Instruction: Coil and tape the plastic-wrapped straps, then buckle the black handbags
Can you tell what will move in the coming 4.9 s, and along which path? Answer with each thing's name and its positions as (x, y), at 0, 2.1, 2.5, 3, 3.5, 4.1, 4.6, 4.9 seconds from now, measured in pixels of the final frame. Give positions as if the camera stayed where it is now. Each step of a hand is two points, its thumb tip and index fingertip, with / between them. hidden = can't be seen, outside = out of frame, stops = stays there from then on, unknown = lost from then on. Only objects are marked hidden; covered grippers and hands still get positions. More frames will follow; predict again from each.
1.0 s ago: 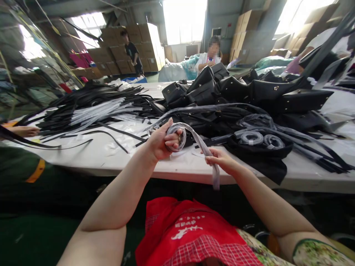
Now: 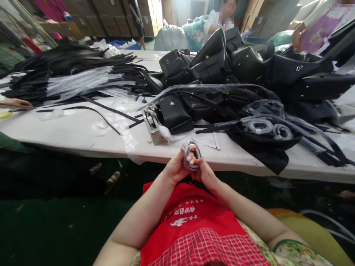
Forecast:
plastic-wrapped black strap: (191, 155) (195, 194) (196, 192) (195, 194) (198, 193) (202, 198) (201, 195) (199, 194)
white paper strip: hidden (210, 139) (206, 160) hidden hidden (205, 187) (202, 186) (202, 179)
left hand: (186, 148)/(195, 151) (195, 178)/(201, 183) (196, 178)/(202, 182) (197, 179)/(203, 182) (199, 180)/(205, 184) (207, 194)/(208, 194) (202, 188)/(204, 193) (201, 185)/(200, 187)
right hand: (201, 156)/(190, 167) (211, 141)/(211, 149) (210, 155)/(216, 159) (198, 190)/(202, 195) (203, 192)/(208, 192) (201, 176)/(205, 180) (201, 179)/(202, 181) (201, 184)/(200, 182)

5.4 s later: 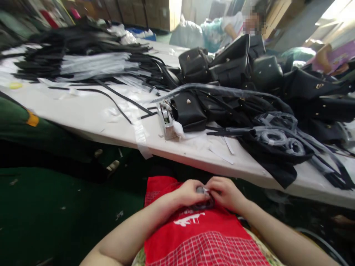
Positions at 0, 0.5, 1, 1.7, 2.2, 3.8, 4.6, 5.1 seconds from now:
plastic-wrapped black strap: (202, 197) (179, 181) (176, 176) (178, 165) (196, 162) hidden (255, 138) (249, 138)
black cloth bag: (273, 158) (273, 158) (273, 158) (273, 158) (273, 158) (276, 147) (262, 147) (252, 147)
white paper strip: (205, 191) (178, 178) (176, 173) (178, 161) (198, 163) hidden hidden hidden
left hand: (209, 198)/(207, 195) (182, 179)/(183, 174) (178, 173)/(179, 169) (178, 159)/(180, 156) (196, 165)/(199, 156) (275, 110)/(286, 102) (240, 134)/(249, 116) (234, 136)/(241, 118)
right hand: (210, 192)/(203, 191) (175, 127)/(174, 127) (167, 131)/(172, 133) (179, 163)/(184, 168) (197, 166)/(194, 164) (262, 131)/(263, 130) (251, 136)/(251, 137) (250, 131)/(252, 126)

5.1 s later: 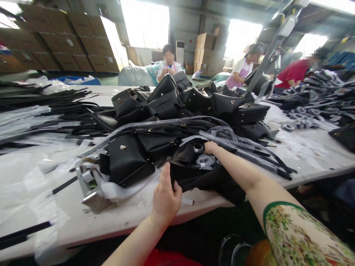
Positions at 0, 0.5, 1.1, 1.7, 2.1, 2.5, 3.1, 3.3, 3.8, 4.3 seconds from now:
plastic-wrapped black strap: (172, 122) (172, 122) (172, 122) (172, 122) (172, 122) (172, 122) (170, 129) (176, 134) outside outside
black cloth bag: (205, 176) (208, 176) (206, 175) (202, 184) (209, 170) (212, 169) (208, 167) stops
left hand: (173, 182)/(169, 162) (179, 180)/(172, 165) (181, 149)/(183, 155) (187, 167)/(188, 158) (180, 153)/(181, 151) (198, 169)/(196, 155) (170, 202)/(172, 189) (166, 201)/(170, 192) (157, 185)/(162, 172) outside
right hand: (202, 153)/(203, 147) (212, 150)/(213, 147) (232, 175)/(229, 158) unknown

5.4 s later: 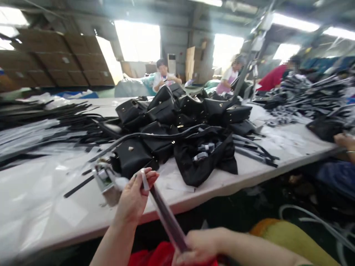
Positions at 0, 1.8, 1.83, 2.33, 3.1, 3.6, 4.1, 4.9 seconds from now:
plastic-wrapped black strap: (164, 211) (169, 169) (162, 168) (173, 182) (161, 184) (183, 196) (181, 217) (174, 265)
left hand: (147, 178)/(152, 180) (158, 163)/(169, 164) (154, 163)/(165, 163) (177, 183)/(178, 182) (162, 174)/(168, 178) unknown

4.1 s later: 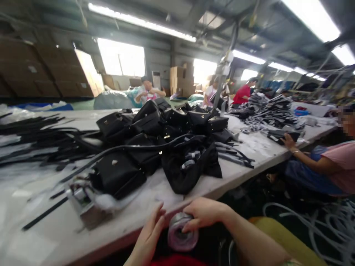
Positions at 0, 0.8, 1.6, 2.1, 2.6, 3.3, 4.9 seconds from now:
plastic-wrapped black strap: (170, 225) outside outside outside outside outside outside
white paper strip: hidden (163, 198) (176, 259) outside (174, 246) (172, 249) outside

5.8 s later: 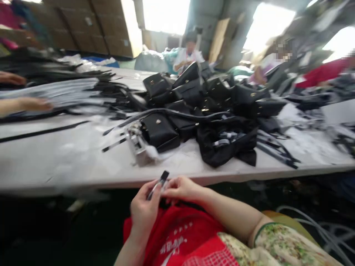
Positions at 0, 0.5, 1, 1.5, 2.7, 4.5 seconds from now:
plastic-wrapped black strap: (158, 188) (172, 175) (240, 127) hidden hidden hidden
plastic-wrapped black strap: (186, 116) (186, 116) (186, 116) (194, 118) (207, 204) (208, 169)
right hand: (160, 197)/(162, 201) (172, 192)/(168, 184) (237, 134)/(241, 129) (196, 115)/(194, 116) (248, 209)/(246, 202) (222, 162)/(217, 161)

